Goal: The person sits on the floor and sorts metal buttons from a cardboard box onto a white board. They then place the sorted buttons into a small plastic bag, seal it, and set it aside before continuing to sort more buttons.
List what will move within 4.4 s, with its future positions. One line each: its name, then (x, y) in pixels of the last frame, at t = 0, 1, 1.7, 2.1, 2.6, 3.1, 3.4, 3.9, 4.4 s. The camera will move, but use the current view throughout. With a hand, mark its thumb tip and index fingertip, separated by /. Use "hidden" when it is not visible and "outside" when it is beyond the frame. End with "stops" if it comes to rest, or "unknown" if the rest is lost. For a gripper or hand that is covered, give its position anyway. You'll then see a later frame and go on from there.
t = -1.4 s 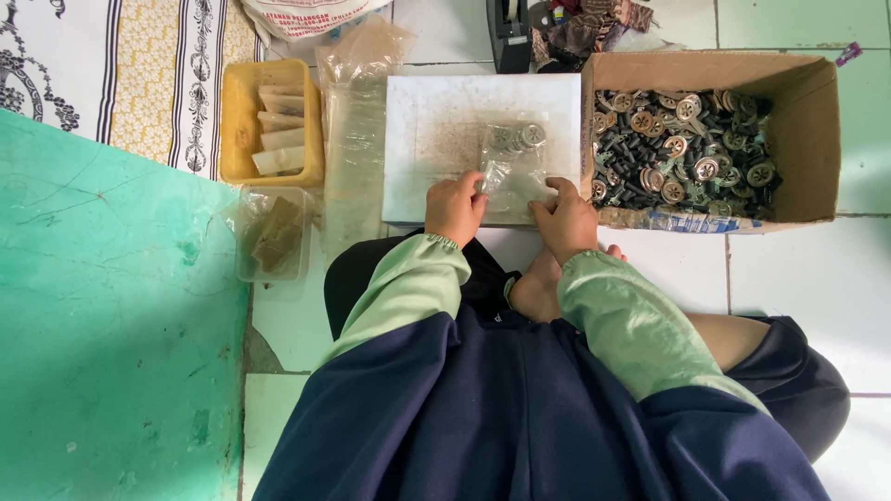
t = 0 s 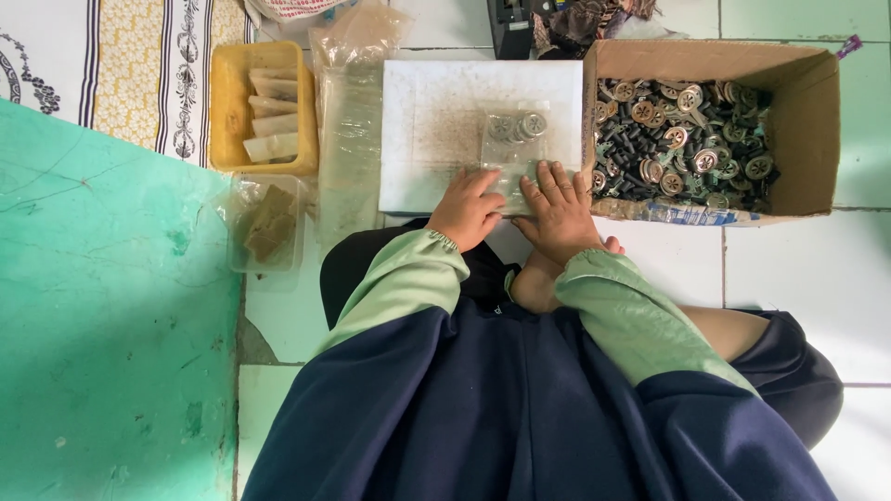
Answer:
small clear plastic bag of metal buttons: (515, 156) (520, 172) (519, 172) (519, 174) (520, 170) (519, 186) stops
left hand: (500, 216)/(500, 203) (502, 207)/(499, 202) (502, 220)/(504, 209) (506, 210)/(499, 207) (504, 208)/(504, 200) (505, 210)/(512, 188) (520, 241)/(523, 193) (510, 242)/(521, 195) (516, 234)/(520, 190)
right hand: (519, 225)/(525, 178) (538, 209)/(540, 202) (540, 203)/(553, 190) (533, 212)/(540, 197) (543, 208)/(538, 199) (538, 207)/(546, 190) (538, 208)/(537, 186) (528, 237)/(540, 189) (521, 231)/(534, 179)

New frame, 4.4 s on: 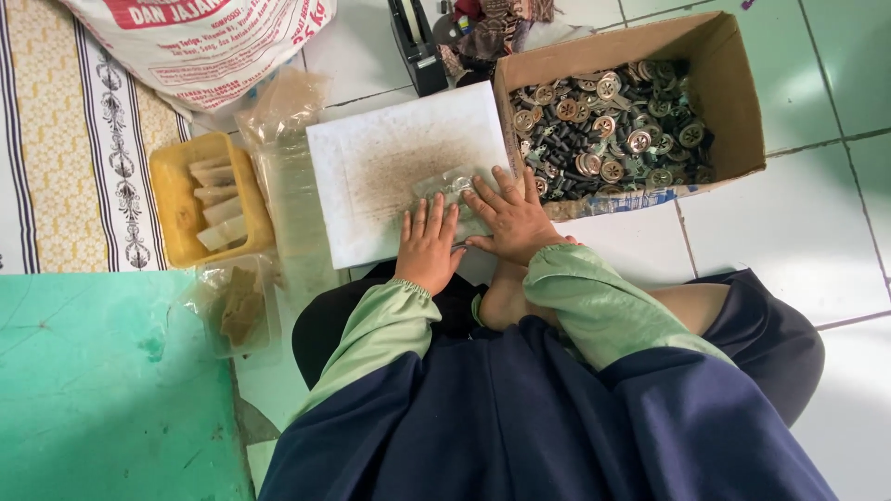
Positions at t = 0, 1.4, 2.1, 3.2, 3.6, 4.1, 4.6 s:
small clear plastic bag of metal buttons: (451, 198) (425, 181) (425, 178) (445, 178) (459, 173) (458, 168) (472, 162)
piece of clear tape: hidden hidden (454, 83) (461, 176) (468, 176) (468, 170) (477, 165)
left hand: (463, 248)/(456, 204) (436, 192)/(432, 200) (433, 191)/(429, 198) (447, 194)/(446, 192) (455, 197)/(453, 187) (453, 194)/(455, 176) (466, 190)/(463, 167)
right hand: (468, 242)/(466, 190) (439, 60)/(439, 64) (444, 75)/(462, 63) (480, 168)/(484, 152) (487, 173)/(490, 160) (488, 167)/(489, 155) (485, 168)/(499, 155)

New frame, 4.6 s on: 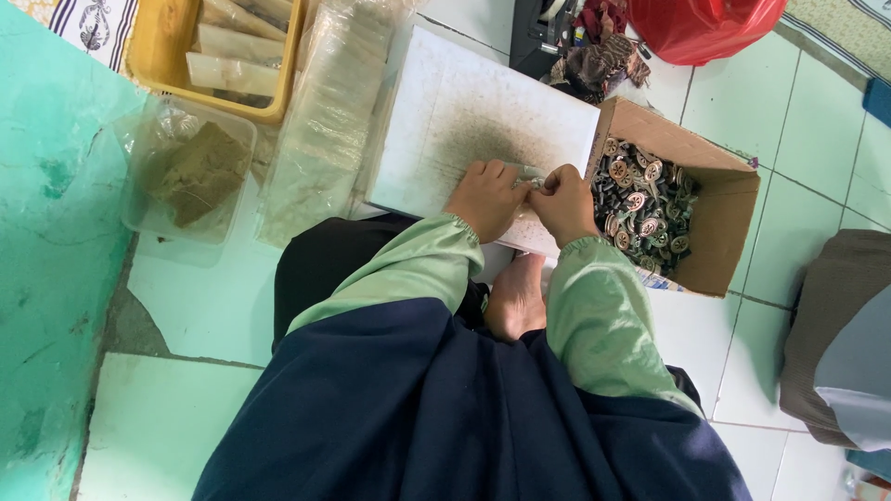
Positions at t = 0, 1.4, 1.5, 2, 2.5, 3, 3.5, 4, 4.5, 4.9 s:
small clear plastic bag of metal buttons: (528, 181) (526, 188) (528, 189) (534, 196) (530, 219) (415, 190) outside outside outside outside
left hand: (509, 203)/(524, 182) (509, 205)/(526, 179) (509, 203)/(527, 179) (506, 222)/(518, 199) (518, 207)/(510, 209) (390, 191)/(379, 177) outside outside (359, 149)/(369, 122) (512, 289)/(521, 261)
right hand: (530, 192)/(549, 190) (526, 214)/(533, 185) (529, 216)/(542, 185) (527, 225)/(544, 203) (530, 232)/(542, 215) (446, 188)/(452, 178) outside outside (365, 161)/(368, 159) (506, 274)/(504, 263)

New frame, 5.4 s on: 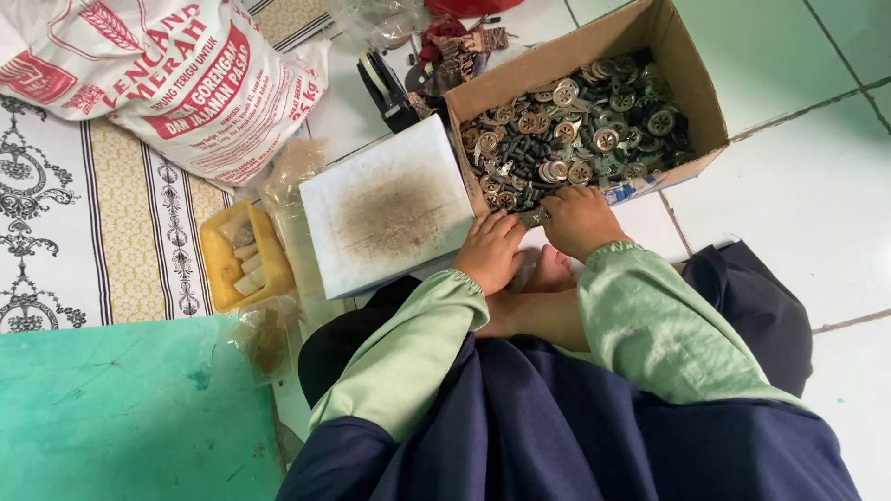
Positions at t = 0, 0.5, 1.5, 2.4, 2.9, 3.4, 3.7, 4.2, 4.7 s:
round metal button: hidden hidden (529, 185) (527, 177) (531, 170) (555, 191) (573, 206) (494, 152) (548, 121)
left hand: (523, 251)/(523, 227) (512, 248)/(515, 224) (510, 242)/(511, 215) (520, 238)/(521, 214) (537, 277)/(518, 284) (488, 253)/(496, 252) (489, 335)/(487, 314) (439, 384)/(414, 373) (468, 275)/(463, 268)
right hand: (548, 218)/(547, 206) (544, 207)/(549, 208) (538, 202)/(547, 181) (536, 188)/(537, 173) (533, 169)/(540, 165) (570, 197)/(576, 190) (579, 213)/(584, 207) (500, 158)/(503, 158) (547, 131)/(552, 119)

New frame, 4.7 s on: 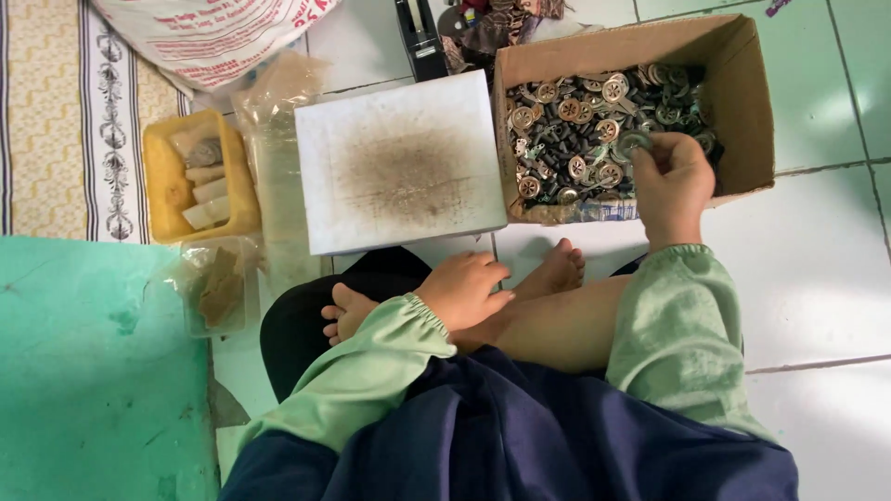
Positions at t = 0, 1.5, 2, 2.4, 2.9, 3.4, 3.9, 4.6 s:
round metal button: (635, 145) (542, 142) (544, 135) (544, 140) (525, 163) (440, 178) (390, 169) (396, 175)
left hand: (509, 292)/(498, 280) (533, 160)/(537, 142) (535, 165)/(536, 146) (540, 165)/(538, 143) (526, 177)/(528, 163) (397, 185)/(399, 172) (399, 204)/(398, 178) (504, 250)/(505, 230)
right hand: (630, 155)/(641, 144) (552, 163)/(554, 157) (563, 148)/(559, 135) (559, 160)/(558, 146) (551, 178)/(551, 172) (463, 184)/(461, 175) (414, 174)/(419, 160) (546, 227)/(546, 213)

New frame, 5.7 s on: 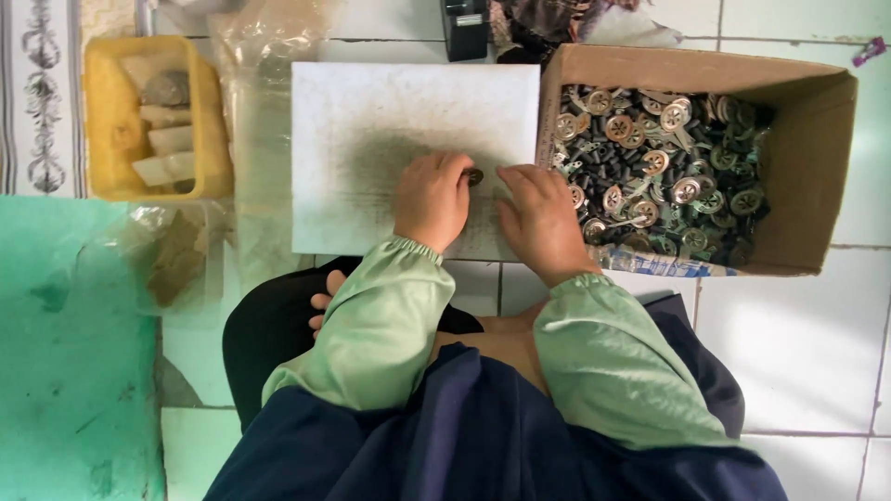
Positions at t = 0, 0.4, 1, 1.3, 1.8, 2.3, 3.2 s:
round metal button: (472, 175) (550, 167) hidden hidden hidden hidden hidden
left hand: (468, 180)/(471, 169) (521, 199)/(533, 171) (549, 280)/(568, 251) (547, 282)/(567, 249) (546, 284)/(563, 250) stops
right hand: (503, 202)/(502, 171) (558, 174)/(553, 154) (584, 189)/(607, 158) (620, 176)/(623, 155) (585, 187)/(606, 157) (665, 156)/(657, 145) (615, 161)/(606, 151)

